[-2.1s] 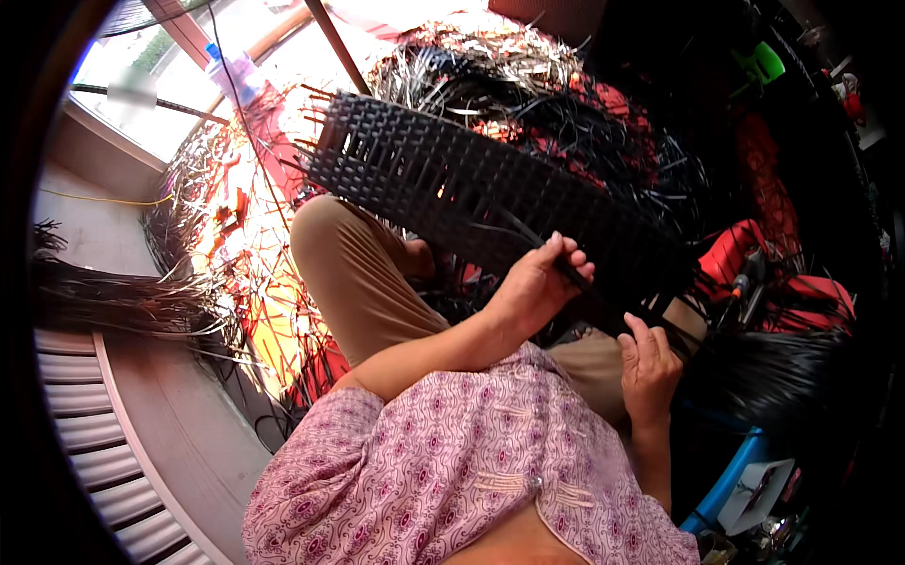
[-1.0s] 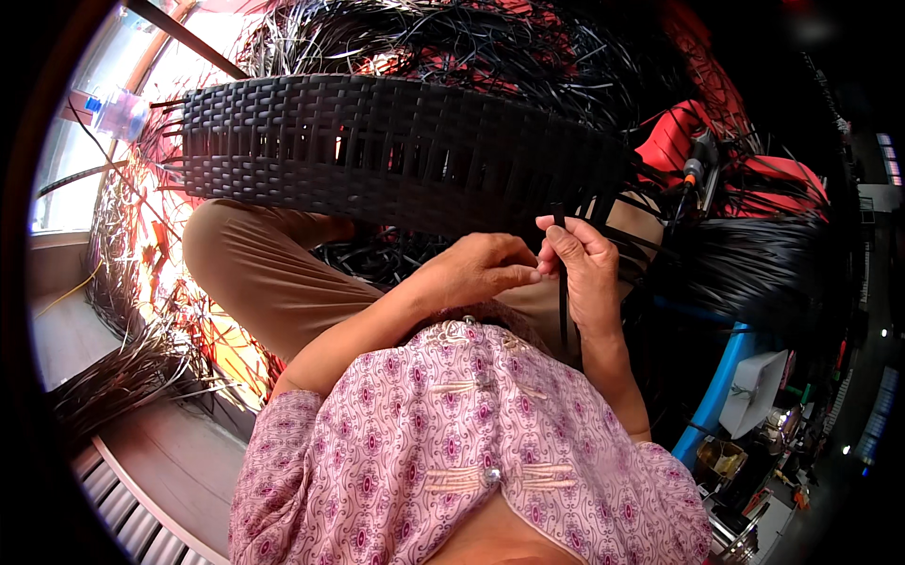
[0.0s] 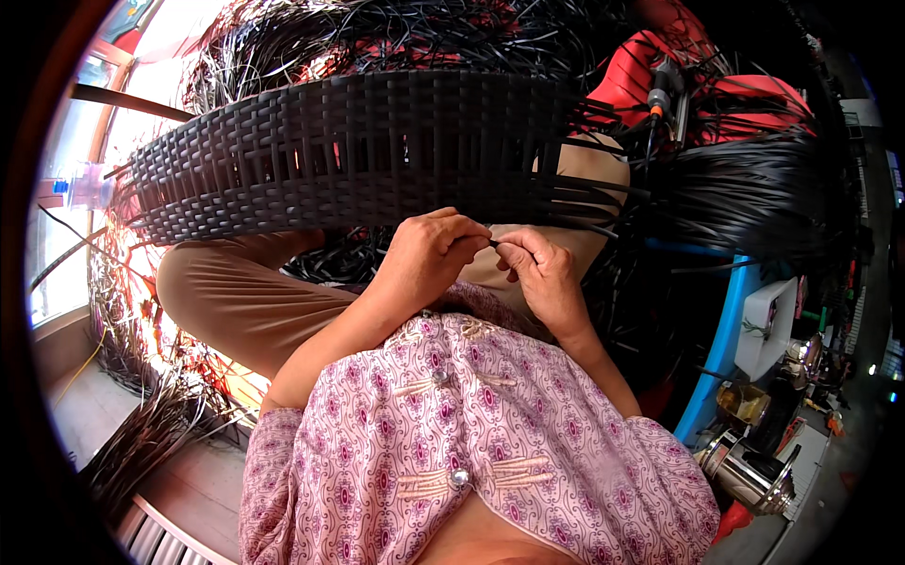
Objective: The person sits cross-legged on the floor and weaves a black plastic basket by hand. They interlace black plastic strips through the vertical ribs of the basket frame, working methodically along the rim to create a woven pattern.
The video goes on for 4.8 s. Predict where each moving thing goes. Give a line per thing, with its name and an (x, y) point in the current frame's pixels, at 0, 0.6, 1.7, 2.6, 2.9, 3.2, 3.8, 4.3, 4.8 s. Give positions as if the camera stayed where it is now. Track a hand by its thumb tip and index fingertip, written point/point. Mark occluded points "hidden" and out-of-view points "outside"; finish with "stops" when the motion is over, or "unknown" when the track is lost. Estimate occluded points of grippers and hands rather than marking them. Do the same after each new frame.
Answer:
black plastic weaving strip: (493, 243) (577, 176) (559, 172) (564, 172) (563, 172) (563, 171) (562, 171) (554, 170) (548, 160)
left hand: (478, 240)/(482, 233) (531, 215)/(537, 178) (545, 182)/(534, 162) (556, 226)/(542, 169) (563, 220)/(548, 173) (569, 193)/(548, 169) (556, 184)/(550, 166) (535, 174)/(535, 150) (526, 157)/(520, 151)
right hand: (501, 248)/(499, 244) (584, 179)/(579, 180) (564, 161)/(561, 163) (572, 155)/(563, 152) (572, 156)/(565, 155) (573, 154)/(566, 155) (573, 157)/(568, 160) (566, 161)/(565, 167) (569, 162)/(562, 154)

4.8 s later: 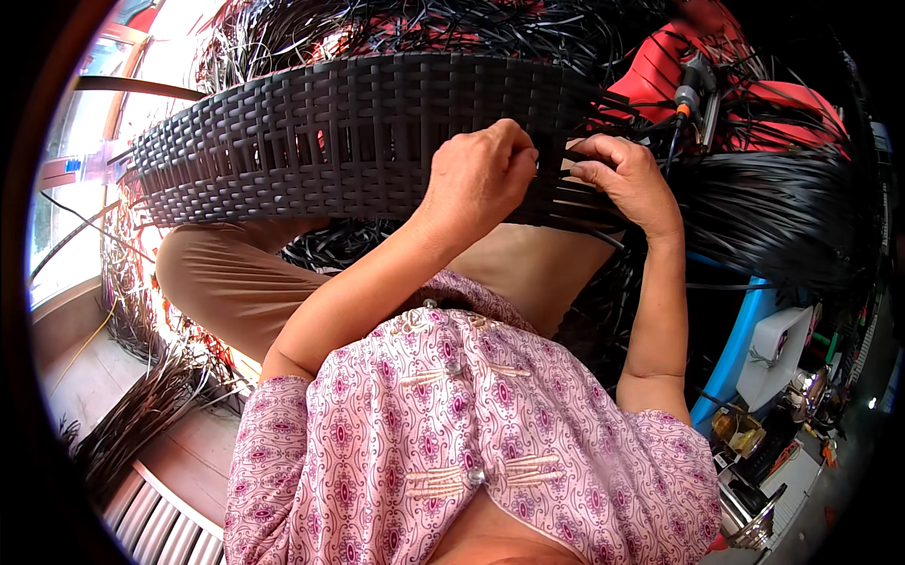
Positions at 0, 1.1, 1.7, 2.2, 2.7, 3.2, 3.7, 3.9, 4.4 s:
black woven basket panel: (365, 138) (348, 144) (366, 137) (370, 137) (370, 137) (374, 135) (362, 137) (359, 139) (318, 151)
black plastic weaving strip: (554, 158) (512, 153) (528, 152) (529, 154) (527, 155) (517, 159) (514, 149) (499, 147) (431, 157)
left hand: (527, 154)/(522, 147) (479, 145)/(474, 136) (501, 156)/(485, 142) (512, 153)/(488, 139) (506, 153)/(490, 141) (498, 151)/(487, 139) (500, 153)/(485, 143) (487, 149)/(470, 144) (410, 161)/(394, 161)
right hand: (578, 161)/(572, 152) (524, 164)/(524, 146) (540, 163)/(542, 164) (541, 163)/(542, 167) (541, 162)/(542, 165) (529, 162)/(534, 161) (527, 153)/(536, 151) (509, 152)/(520, 143) (434, 175)/(437, 132)

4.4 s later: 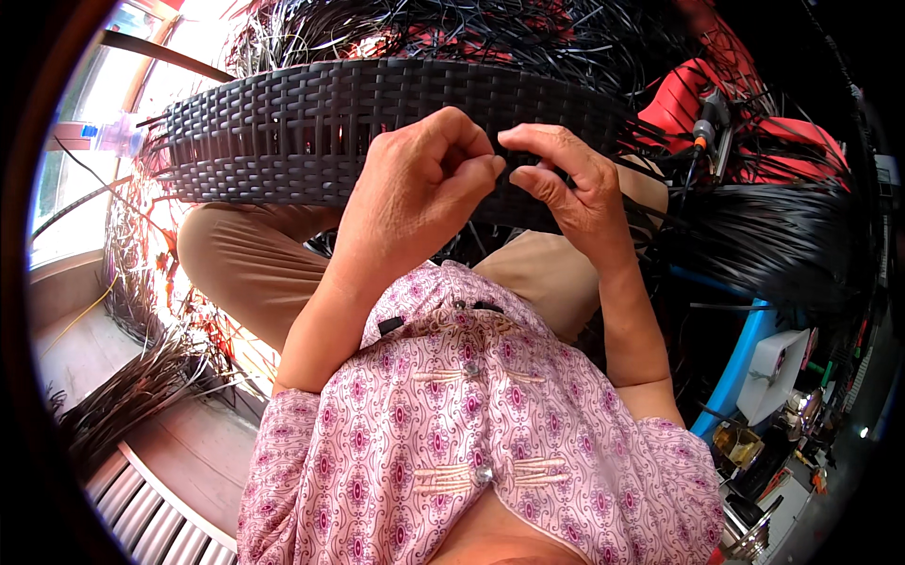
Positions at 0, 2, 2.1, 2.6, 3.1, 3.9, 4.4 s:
black woven basket panel: (399, 138) (383, 138) (381, 139) (368, 141) (376, 138) stops
black plastic weaving strip: (508, 161) (450, 141) (449, 143) (469, 157) (494, 141) (484, 153) (476, 150)
left hand: (489, 162)/(472, 160) (430, 138)/(419, 142) (429, 142)/(418, 146) (461, 161)/(444, 159) (461, 146)/(447, 142) (469, 152)/(458, 143) (465, 151)/(457, 142)
right hand: (509, 177)/(511, 140) (513, 152)/(516, 124) (501, 153)/(506, 121) (473, 168)/(468, 152) (504, 147)/(502, 137) (496, 154)/(498, 142) (486, 150)/(488, 142)

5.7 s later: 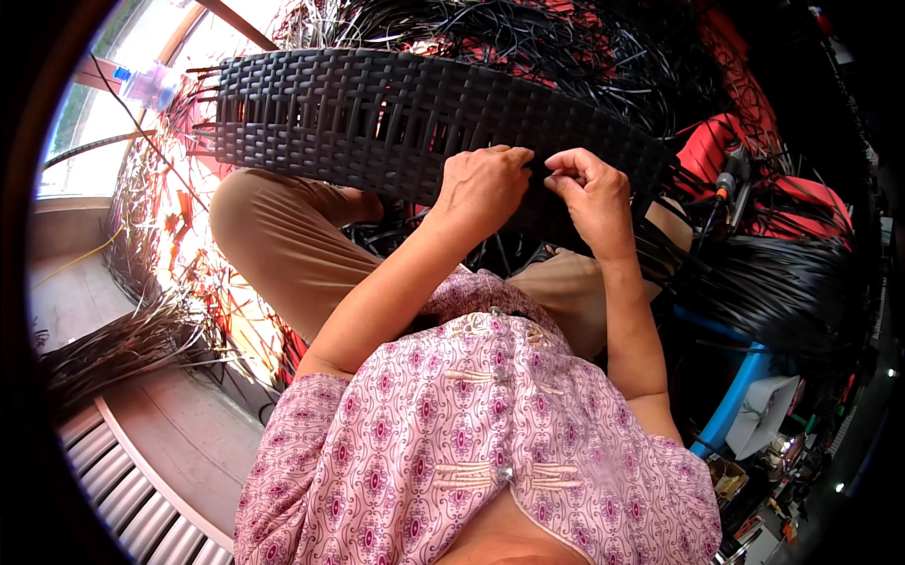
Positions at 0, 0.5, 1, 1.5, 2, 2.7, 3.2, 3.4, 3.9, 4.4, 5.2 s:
black woven basket panel: (443, 133) (443, 132) (439, 134) (435, 135) (436, 135) (436, 132) (432, 132) stops
black plastic weaving strip: (539, 169) (525, 165) (502, 162) (505, 164) (506, 167) (503, 158) (504, 155) (502, 156) (499, 156) (459, 137) (482, 142)
left hand: (526, 172)/(526, 156) (510, 160)/(502, 155) (489, 158)/(479, 155) (495, 166)/(489, 165) (497, 166)/(496, 164) (493, 158)/(484, 147) (495, 158)/(488, 151) (493, 158)/(489, 149) (487, 155)/(482, 147) (443, 134)/(437, 136) (463, 141)/(449, 136)
right hand: (551, 178)/(553, 163) (538, 172)/(545, 152) (519, 172)/(526, 151) (507, 176)/(515, 163) (507, 179)/(514, 166) (510, 161)/(518, 161) (515, 157)/(520, 160) (509, 157)/(516, 159) (502, 157)/(512, 158) (491, 139)/(497, 121) (489, 141)/(497, 143)

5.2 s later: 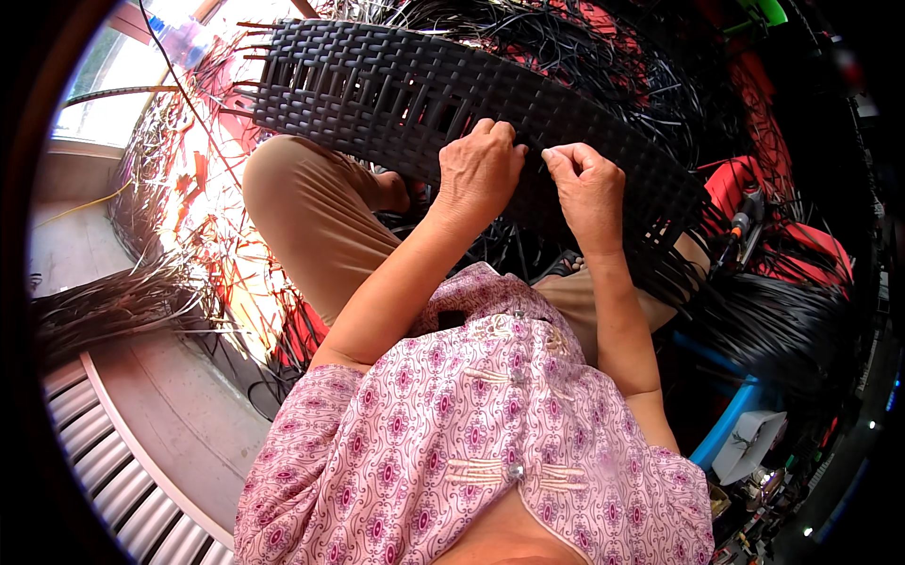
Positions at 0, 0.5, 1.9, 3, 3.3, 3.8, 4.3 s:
black plastic weaving strip: (540, 153) (532, 151) (474, 128) (512, 135) (505, 135) stops
left hand: (520, 148)/(506, 140) (512, 146)/(505, 139) (458, 115)/(453, 121) (480, 130)/(465, 127) stops
right hand: (549, 152)/(553, 155) (541, 150)/(547, 158) (531, 146)/(540, 126) (520, 130)/(514, 132) (513, 132)/(509, 138) stops

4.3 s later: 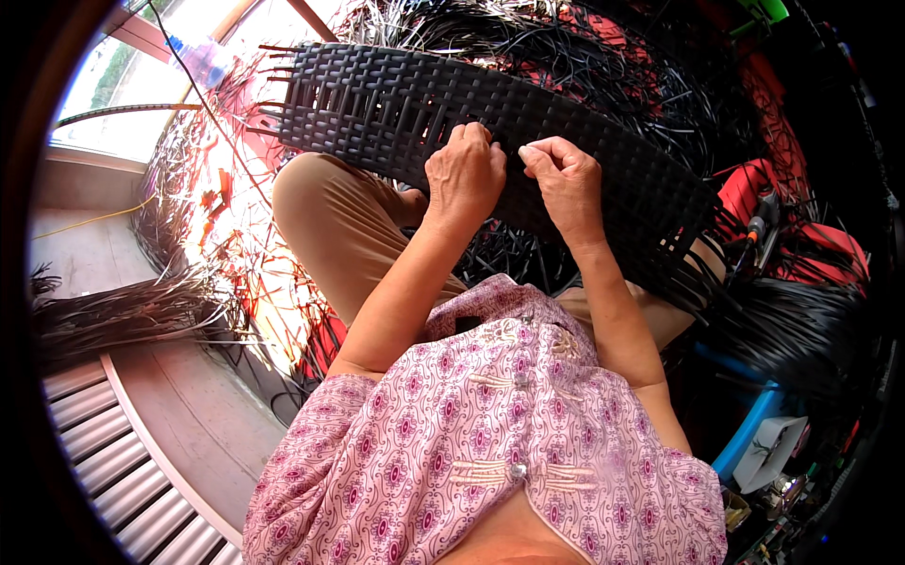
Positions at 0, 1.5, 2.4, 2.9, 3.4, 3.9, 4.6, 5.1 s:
black woven basket panel: (503, 145) (503, 148) (498, 146) (496, 143) (487, 141) (468, 139) stops
black plastic weaving strip: (516, 150) (501, 147) (498, 142) (495, 141) (477, 146) (447, 139) (458, 119) (470, 116)
left hand: (497, 147)/(482, 143) (491, 145)/(485, 137) (480, 147)/(488, 131) (480, 145)/(478, 134) (461, 144)/(461, 141) (433, 137)/(432, 133) (447, 107)/(452, 106) (459, 102)/(464, 97)
right hand: (526, 148)/(525, 154) (509, 149)/(514, 148) (510, 143)/(512, 139) (506, 145)/(512, 144) (500, 162)/(502, 136) (463, 144)/(464, 115) (460, 116)/(459, 118) (477, 119)/(475, 114)

